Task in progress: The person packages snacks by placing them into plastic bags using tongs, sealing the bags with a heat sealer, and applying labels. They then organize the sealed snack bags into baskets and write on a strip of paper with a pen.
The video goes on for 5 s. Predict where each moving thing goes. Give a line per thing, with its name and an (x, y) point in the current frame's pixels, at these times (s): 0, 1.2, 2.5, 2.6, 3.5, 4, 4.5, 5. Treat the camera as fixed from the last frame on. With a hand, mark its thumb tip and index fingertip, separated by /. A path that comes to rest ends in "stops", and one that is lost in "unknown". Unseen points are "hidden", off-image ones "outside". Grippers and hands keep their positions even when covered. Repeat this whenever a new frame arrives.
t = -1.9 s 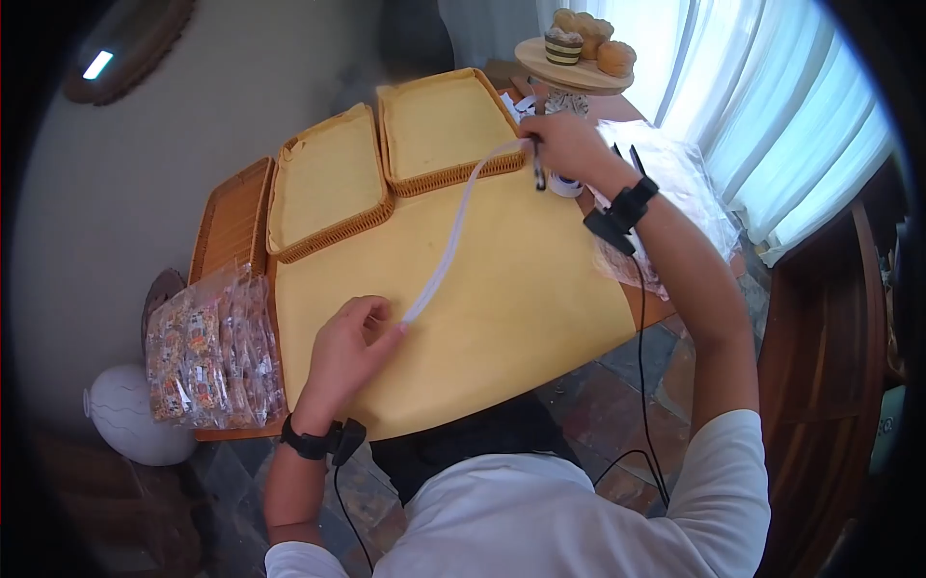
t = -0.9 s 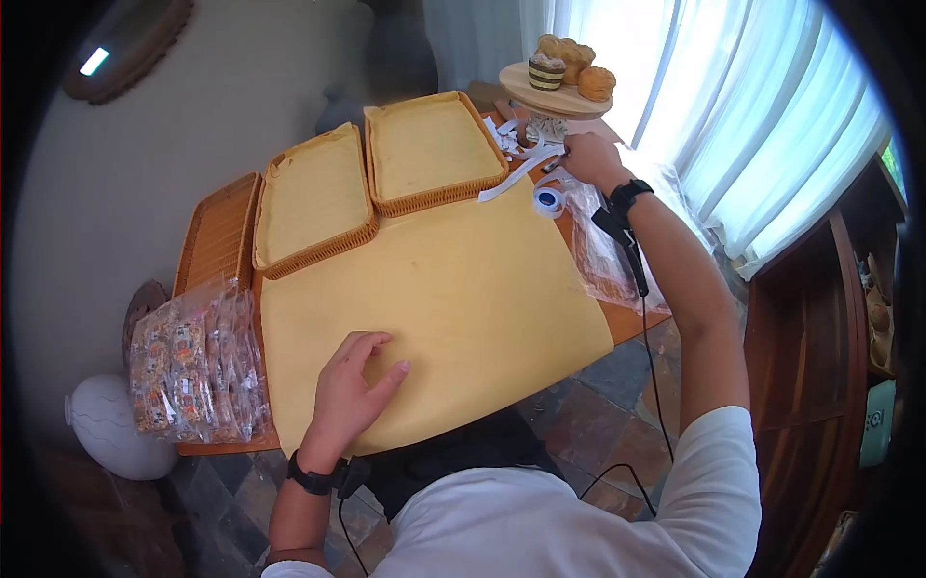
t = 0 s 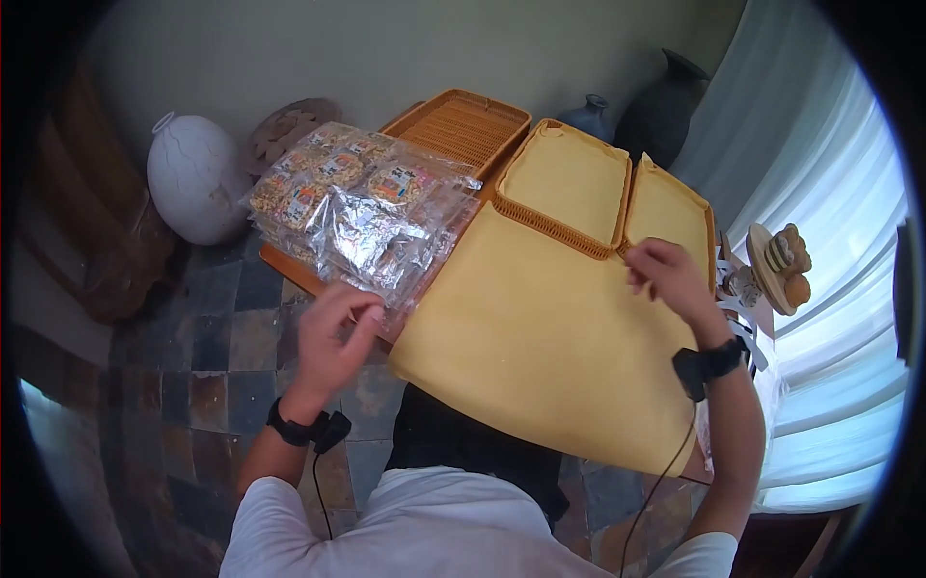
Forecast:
clear plastic snack bag: (362, 195) (364, 188) (539, 146) (542, 157) (572, 130) (551, 21) (405, 214) (473, 367)
batch of wrapped round snacks: (347, 181) (356, 187) (535, 149) (538, 160) (568, 164) (568, 185) (572, 184) (557, 174)
small white sticker label: hidden hidden hidden hidden hidden (619, 89) (510, 241) (548, 412)
left hand: (375, 310)/(374, 299) (312, 142)/(299, 164) (506, 71)/(489, 93) (519, 84)/(500, 103) (604, 44)/(576, 47) outside (217, 104)/(221, 143) (357, 326)/(336, 348)
right hand: (633, 254)/(631, 269) (432, 176)/(428, 197) (600, 149)/(590, 156) (596, 156)/(589, 163) (617, 192)/(620, 193) (598, 183)/(608, 175) (537, 313)/(536, 262) (522, 192)/(530, 156)

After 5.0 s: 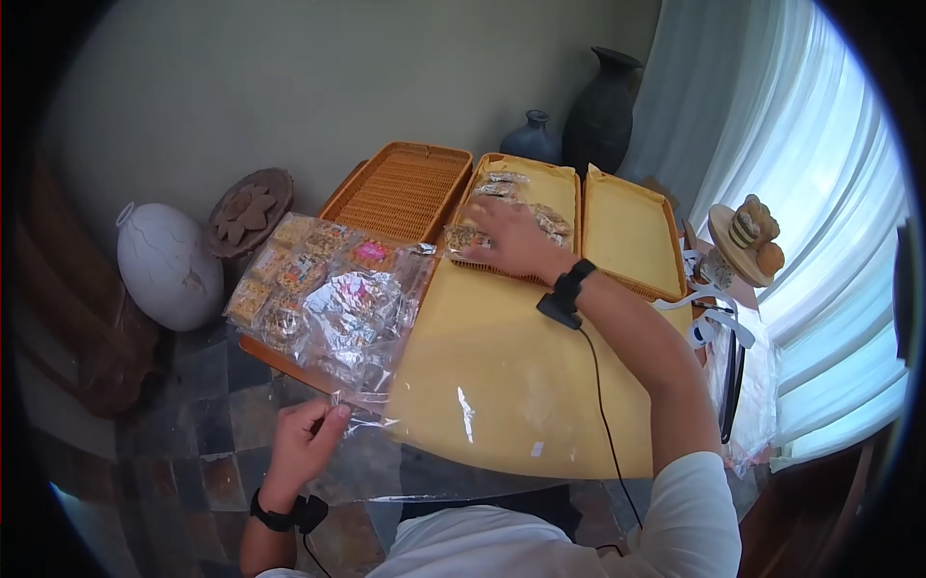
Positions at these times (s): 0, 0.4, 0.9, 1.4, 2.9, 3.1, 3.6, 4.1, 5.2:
clear plastic snack bag: (456, 426) (498, 412) (531, 388) (535, 361) (524, 360) stops
batch of wrapped round snacks: (503, 217) (523, 202) (548, 254) stops
black tongs: (731, 383) (731, 383) (731, 383) (731, 383) (731, 383) (738, 395) (743, 384) (675, 362) (675, 362)
small white sticker label: (537, 449) (557, 474) (572, 442) (579, 403) (575, 388) stops
left hand: (343, 409)/(329, 431) (413, 406)/(397, 413) (476, 330)/(467, 332) (535, 380)/(542, 339) (527, 401)/(531, 356) (524, 398)/(526, 350) (519, 395)/(517, 347) unknown
right hand: (472, 244)/(474, 205) (492, 231)/(493, 202) (633, 291)/(641, 273) (744, 338)/(746, 335) (725, 413)/(730, 407) (739, 407)/(750, 405) (739, 409)/(748, 410) (714, 396)/(740, 383) (584, 367)/(580, 358)

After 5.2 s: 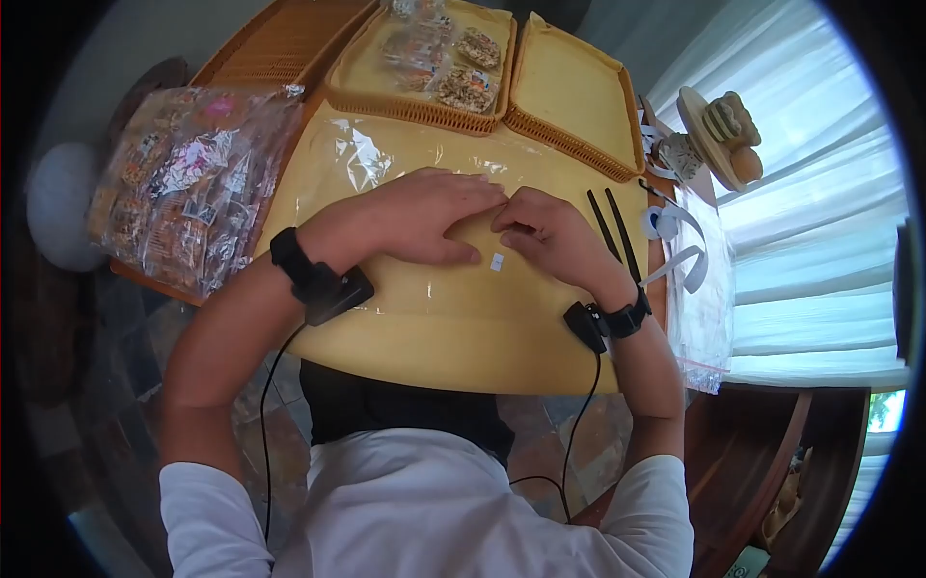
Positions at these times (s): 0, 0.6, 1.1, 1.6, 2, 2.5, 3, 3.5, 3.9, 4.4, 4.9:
small white sticker label: (496, 262) (503, 259) (504, 260) (505, 259) (506, 256) (508, 251) (512, 248) stops

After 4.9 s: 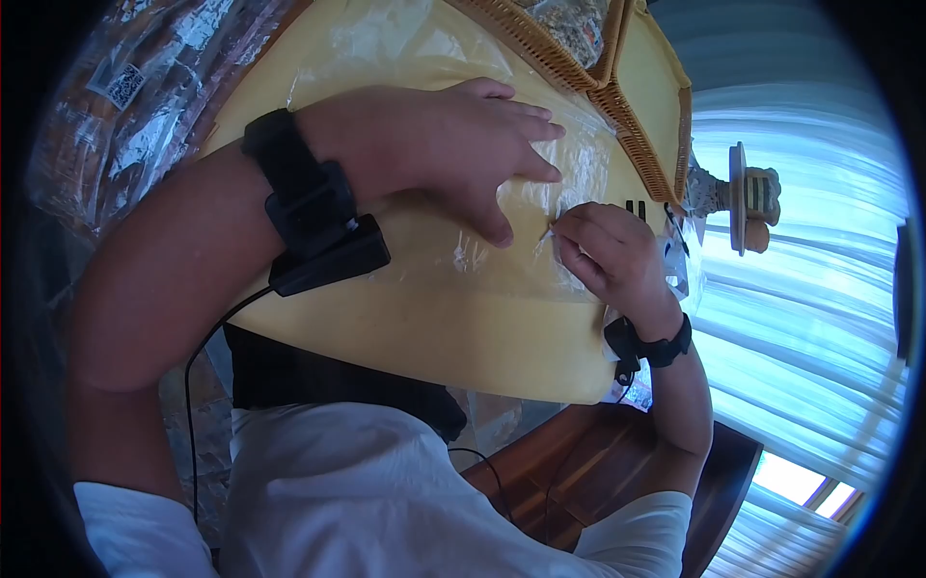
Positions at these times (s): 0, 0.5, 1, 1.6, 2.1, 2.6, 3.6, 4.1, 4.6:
small white sticker label: (548, 231) (546, 231) (545, 227) (558, 237) (546, 239) (558, 243) (637, 246) hidden hidden
right hand: (561, 244)/(563, 229) (536, 247)/(563, 254) (544, 244)/(558, 250) (568, 252)/(576, 253) (539, 264)/(563, 250) (562, 256)/(572, 255) (647, 260)/(651, 252) (701, 207)/(702, 204) (675, 200)/(679, 196)

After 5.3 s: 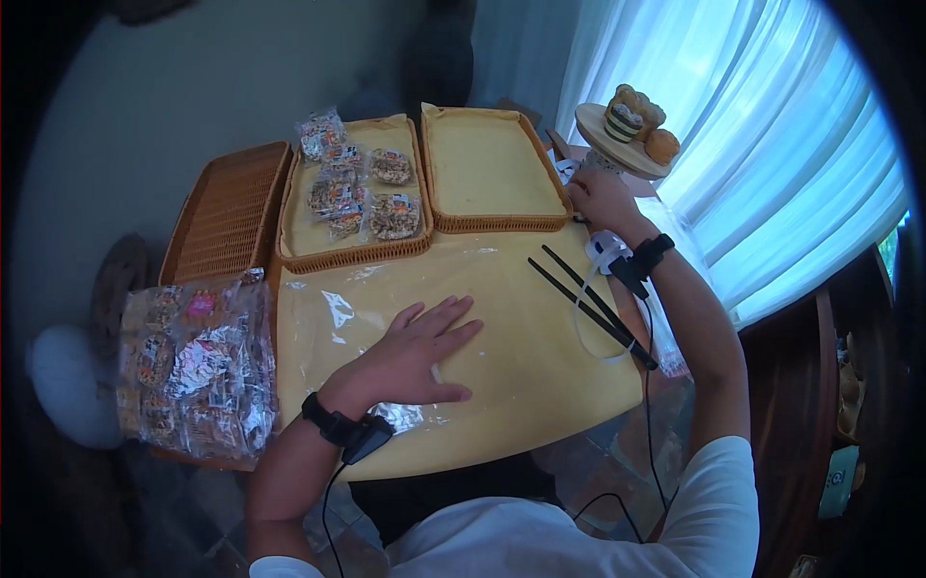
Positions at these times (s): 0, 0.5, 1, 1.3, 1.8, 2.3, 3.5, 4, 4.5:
clear plastic snack bag: (405, 340) (403, 348) (440, 388) (442, 382) (564, 320) (665, 285) (678, 291) stops
left hand: (465, 398)/(479, 323) (423, 412)/(407, 349) (406, 462)/(380, 399) (399, 472)/(378, 413) (393, 462)/(362, 398) (395, 447)/(355, 388) (401, 447)/(359, 387) (259, 434)/(223, 410) (220, 390)/(212, 393)
right hand: (570, 190)/(576, 197) (431, 338)/(419, 285) (369, 379)/(337, 332) (418, 321)/(421, 288) (645, 300)/(647, 301) (711, 277)/(715, 288) (582, 192)/(581, 188) (543, 217)/(550, 214) (306, 356)/(317, 359)

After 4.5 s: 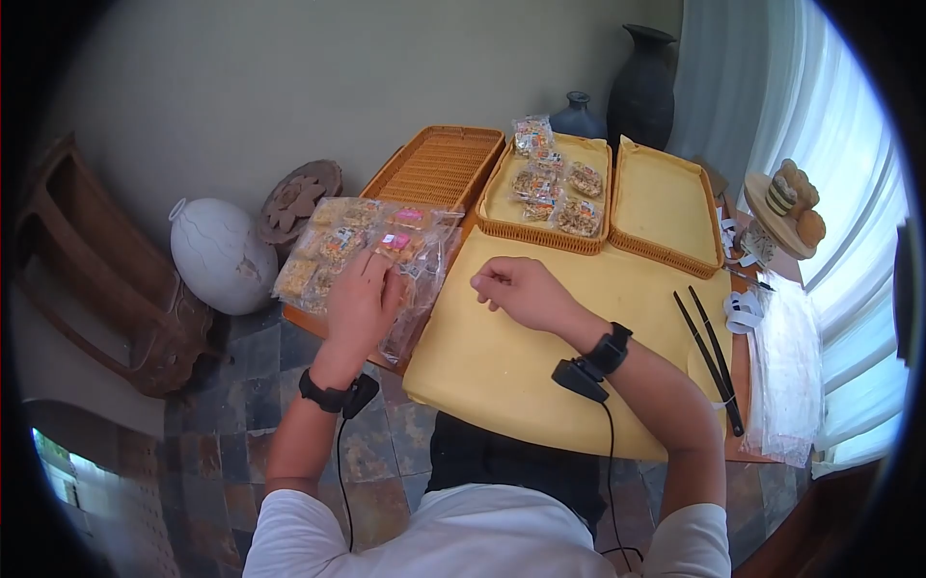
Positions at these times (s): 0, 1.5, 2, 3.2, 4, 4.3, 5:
clear plastic bag of mixed snacks: (365, 260) (541, 327) (552, 338) (554, 335) (546, 346) (545, 349) (566, 334)
snack packets with pink label: (408, 220) (591, 307) (664, 245) (448, 178) stops
handful of wrapped grain snacks: (352, 238) (527, 333) (545, 328) (545, 328) (548, 337) (550, 344) (677, 235)
left hand: (397, 273)/(389, 273) (575, 250)/(569, 248) (530, 260)/(522, 257) (527, 262)/(526, 264) (542, 256)/(540, 257) (544, 261)/(542, 262) (534, 254)/(530, 256)
right hand: (477, 280)/(482, 290) (572, 272)/(575, 265) (661, 220)/(671, 215) (616, 206)/(620, 214) (525, 298)/(552, 306) (529, 312)/(539, 321) (685, 215)/(687, 196)

